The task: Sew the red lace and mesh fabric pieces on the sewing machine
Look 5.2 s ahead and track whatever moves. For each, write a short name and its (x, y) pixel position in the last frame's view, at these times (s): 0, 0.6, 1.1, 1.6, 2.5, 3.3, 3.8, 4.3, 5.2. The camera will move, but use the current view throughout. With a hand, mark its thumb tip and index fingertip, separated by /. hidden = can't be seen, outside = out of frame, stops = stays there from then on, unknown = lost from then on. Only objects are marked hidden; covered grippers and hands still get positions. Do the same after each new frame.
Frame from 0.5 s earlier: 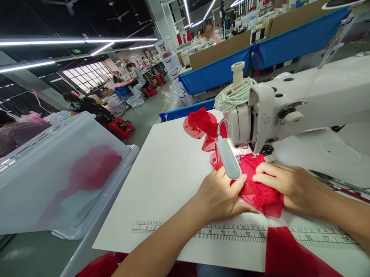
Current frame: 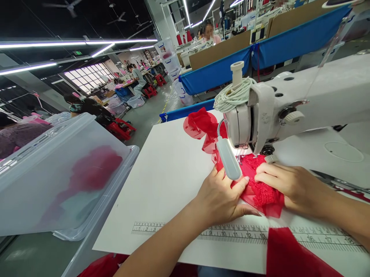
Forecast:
red lace and mesh fabric piece: (256, 183) (256, 184) (251, 169) (253, 175) (248, 169) (256, 174) (256, 176) (256, 178) (253, 175)
left hand: (267, 223)/(245, 180) (253, 206)/(243, 178) (233, 182)/(244, 185) (245, 183)/(243, 190) (251, 189)/(241, 193) (256, 193)/(245, 195) (248, 193)/(248, 196) (271, 223)/(248, 200) (267, 216)/(248, 186)
right hand: (276, 187)/(259, 187) (257, 193)/(248, 180) (256, 182)/(260, 189) (260, 183)/(249, 179) (255, 186)/(262, 192) unknown

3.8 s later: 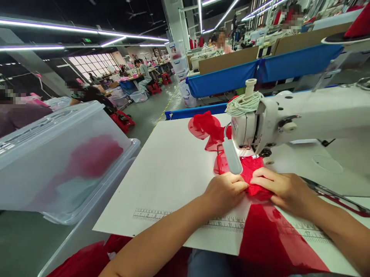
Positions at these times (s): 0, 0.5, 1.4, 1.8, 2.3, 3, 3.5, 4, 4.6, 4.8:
red lace and mesh fabric piece: (252, 175) (251, 178) (249, 175) (248, 173) (248, 172) (247, 170) (247, 168) (245, 163) stops
red lace and mesh fabric piece: (275, 241) (275, 241) (275, 241) (275, 241) (275, 241) (275, 241) (275, 241) (275, 241) (264, 226) (263, 225)
left hand: (243, 190)/(243, 192) (262, 212)/(243, 196) (259, 206)/(244, 184) (256, 201)/(243, 178) (265, 211)/(241, 181) (267, 214)/(242, 179) (243, 183)/(235, 178) unknown
right hand: (271, 188)/(250, 182) (274, 194)/(260, 191) (274, 188)/(259, 185) (273, 183)/(257, 180) (270, 179)/(255, 177) (266, 175)/(254, 175) (262, 172)/(252, 170) (248, 174)/(242, 172) (247, 170)/(245, 175) (249, 173)/(247, 170)

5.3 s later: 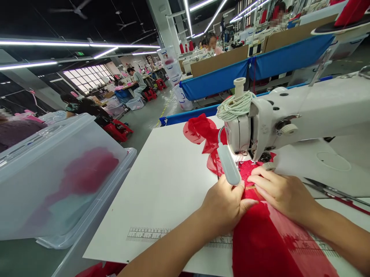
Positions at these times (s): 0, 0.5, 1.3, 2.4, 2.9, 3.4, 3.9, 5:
red lace and mesh fabric piece: (246, 169) (246, 170) (244, 168) (244, 166) (244, 166) (215, 153) (210, 156) (212, 148)
red lace and mesh fabric piece: (269, 240) (275, 240) (272, 235) (269, 232) (266, 232) (261, 233) (257, 204) outside
left hand: (256, 198)/(241, 193) (274, 227)/(244, 189) (268, 214)/(245, 175) (264, 206)/(242, 179) (253, 200)/(241, 185) (232, 181)/(232, 167) (211, 139)/(207, 130) (242, 246)/(232, 251)
right hand: (259, 182)/(251, 183) (261, 180)/(253, 182) (261, 177)/(251, 177) (262, 181)/(250, 181) (263, 182)/(249, 180) (261, 174)/(252, 176) (260, 168)/(243, 169) (275, 222)/(279, 234)

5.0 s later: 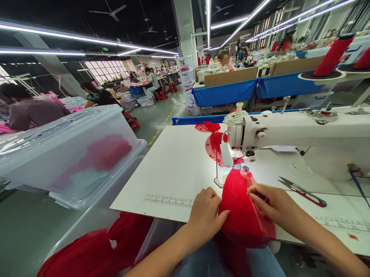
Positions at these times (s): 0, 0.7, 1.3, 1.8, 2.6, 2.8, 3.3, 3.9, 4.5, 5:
red lace and mesh fabric piece: (244, 209) (240, 200) (246, 195) (236, 206) (246, 205) (244, 208) (246, 203) stops
left hand: (227, 210)/(219, 211) (219, 179)/(226, 180) (233, 190)/(227, 201) (244, 184)/(238, 187) (230, 191)/(232, 187) (224, 190)/(232, 188) (227, 173)/(220, 176) (243, 188)/(238, 175) (241, 188)/(234, 174) (239, 188)/(234, 170)

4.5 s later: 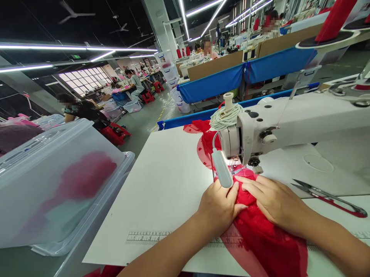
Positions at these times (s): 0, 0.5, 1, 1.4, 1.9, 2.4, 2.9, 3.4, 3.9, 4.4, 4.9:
red lace and mesh fabric piece: (263, 227) (263, 226) (263, 225) (262, 224) (262, 223) (264, 223) (265, 223) (261, 220) (259, 218) stops
left hand: (250, 207)/(237, 185) (248, 207)/(237, 180) (247, 204)/(236, 181) (245, 203)/(235, 179) (252, 217)/(237, 185) (253, 217)/(240, 188) (255, 224)/(240, 185) (246, 215)/(236, 181) (248, 214)/(235, 191) (246, 208)/(238, 187) (253, 228)/(239, 188)
right hand: (259, 193)/(241, 187) (258, 190)/(242, 187) (257, 188)/(240, 181) (256, 187)/(241, 184) (250, 187)/(239, 181) (259, 195)/(244, 192) (261, 193)/(244, 190) (260, 188)/(241, 184) (257, 197)/(246, 202) (264, 203)/(263, 215) (257, 197)/(249, 197)

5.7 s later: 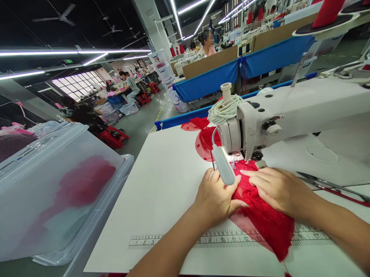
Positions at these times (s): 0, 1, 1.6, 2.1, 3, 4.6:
red lace and mesh fabric piece: (261, 208) (262, 207) (259, 201) (257, 201) (255, 198) (251, 190)
left hand: (252, 209)/(240, 176) (262, 222)/(241, 184) (252, 208)/(238, 177) (253, 207)/(239, 185) (258, 218)/(240, 184) (245, 217)/(244, 219)
right hand: (260, 185)/(251, 187) (268, 186)/(251, 190) (264, 179)/(246, 183) (265, 191)/(249, 195) (263, 188)/(254, 191) (286, 216)/(266, 212)

